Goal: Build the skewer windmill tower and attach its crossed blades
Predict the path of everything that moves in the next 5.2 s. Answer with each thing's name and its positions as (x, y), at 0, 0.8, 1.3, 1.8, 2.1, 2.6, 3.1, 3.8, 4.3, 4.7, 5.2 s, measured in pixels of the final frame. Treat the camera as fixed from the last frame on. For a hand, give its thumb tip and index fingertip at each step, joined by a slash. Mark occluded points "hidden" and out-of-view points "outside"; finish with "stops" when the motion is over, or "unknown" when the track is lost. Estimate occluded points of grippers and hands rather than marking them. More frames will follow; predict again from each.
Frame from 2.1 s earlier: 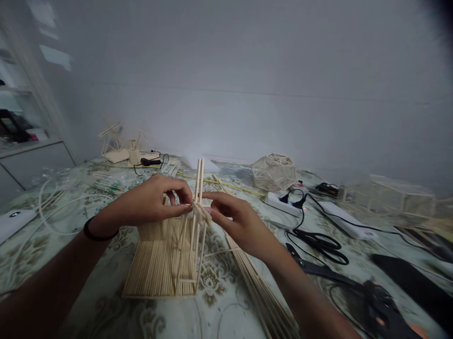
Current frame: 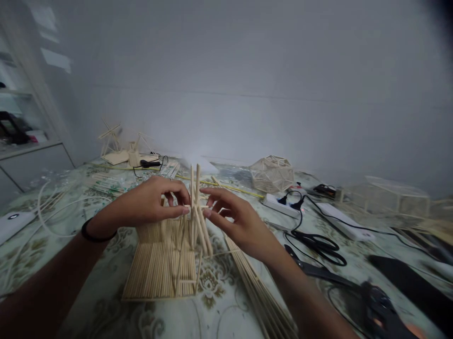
right hand: (205, 209)/(199, 193) (204, 210)/(196, 206) (202, 209)/(201, 211) (202, 209)/(201, 211) (202, 209)/(201, 211) (203, 208)/(199, 197) (203, 210)/(195, 202) (204, 209)/(199, 185) (202, 209)/(196, 209) (202, 207)/(197, 201) (204, 209)/(195, 196)

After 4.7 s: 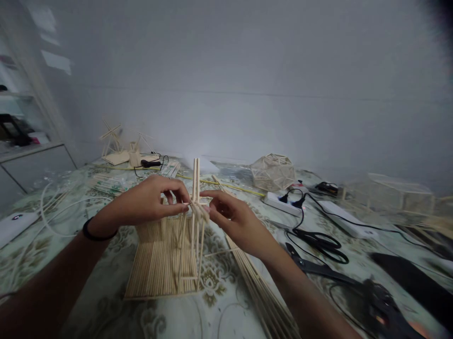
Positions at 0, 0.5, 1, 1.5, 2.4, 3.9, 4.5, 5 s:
wooden skewer windmill model: (174, 239) (174, 239) (175, 239) (175, 239) (174, 239) (208, 230) (201, 223) (159, 194)
left hand: (189, 208)/(187, 207) (190, 207)/(187, 208) (191, 207)/(187, 207) (190, 207)/(187, 208) (188, 206)/(186, 206) (171, 268)/(169, 200) (182, 264)/(181, 214) (151, 228)/(144, 196)
right hand: (202, 206)/(197, 200) (204, 208)/(195, 195) (199, 205)/(203, 214) (199, 204)/(203, 214) (203, 207)/(202, 212) (233, 199)/(228, 180) (216, 193)/(211, 177) (240, 242)/(235, 229)

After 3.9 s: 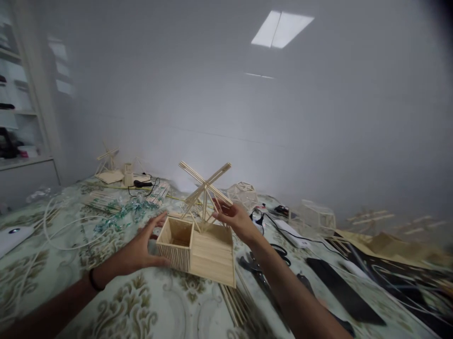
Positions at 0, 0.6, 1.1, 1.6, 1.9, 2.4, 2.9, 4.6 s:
wooden skewer windmill model: (196, 235) (191, 233) (161, 210) (193, 186) (210, 189) (197, 178) (198, 179) (209, 190)
left hand: (170, 262)/(168, 215) (177, 260)/(176, 226) (154, 235)/(147, 211) (184, 199)/(178, 184) (197, 197)/(194, 183) (190, 187)/(187, 177) (192, 191)/(186, 176) (200, 206)/(199, 193)
right hand: (213, 214)/(210, 201) (202, 210)/(198, 199) (218, 250)/(215, 241) (209, 240)/(213, 222) (208, 209)/(206, 204) (193, 237)/(197, 245) (225, 216)/(221, 211) (256, 284)/(252, 293)

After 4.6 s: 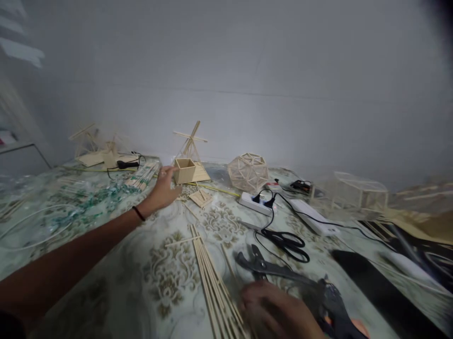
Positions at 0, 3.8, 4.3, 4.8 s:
left hand: (182, 188)/(181, 170) (144, 296)/(153, 315) (147, 309)/(144, 321) (143, 326)/outside
right hand: (248, 297)/(242, 304) outside outside/(143, 305) (155, 334)/(158, 332)

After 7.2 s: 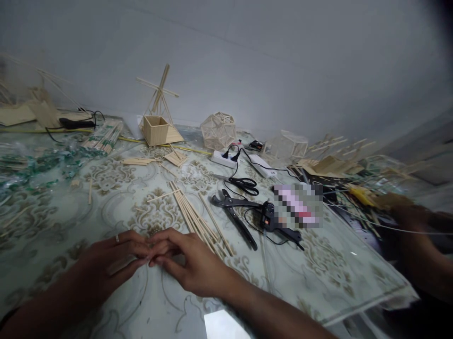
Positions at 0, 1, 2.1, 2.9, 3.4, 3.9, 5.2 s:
left hand: (139, 259)/(151, 260) (138, 245)/(137, 250) (137, 252)/(125, 261) (132, 243)/(141, 247) (136, 244)/(128, 252) (136, 243)/(120, 258) (134, 239)/(139, 240)
right hand: (156, 265)/(146, 245) (319, 203)/(323, 208) (308, 207)/(304, 203) (314, 211)/(306, 205) (315, 213)/(306, 207) (316, 215)/(308, 208) (312, 217)/(311, 208)

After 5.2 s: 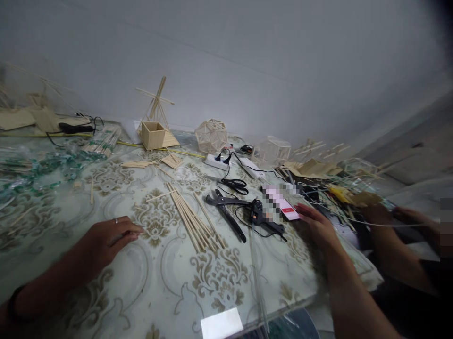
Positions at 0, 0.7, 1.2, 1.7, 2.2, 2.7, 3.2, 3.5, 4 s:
left hand: (136, 234)/(141, 236) (138, 233)/(147, 228) (141, 239)/(142, 240) (148, 260)/(140, 249) (144, 261)/(145, 252) (143, 254)/(140, 261) (142, 251)/(129, 260) (144, 251)/(132, 263) (147, 259)/(137, 269)
right hand: (296, 214)/(295, 206) (283, 204)/(280, 201) (258, 196)/(252, 194) (136, 283)/(138, 259) (144, 272)/(151, 262) (146, 265)/(150, 264) (147, 265)/(151, 261) (154, 263)/(149, 262) (144, 269)/(150, 262)

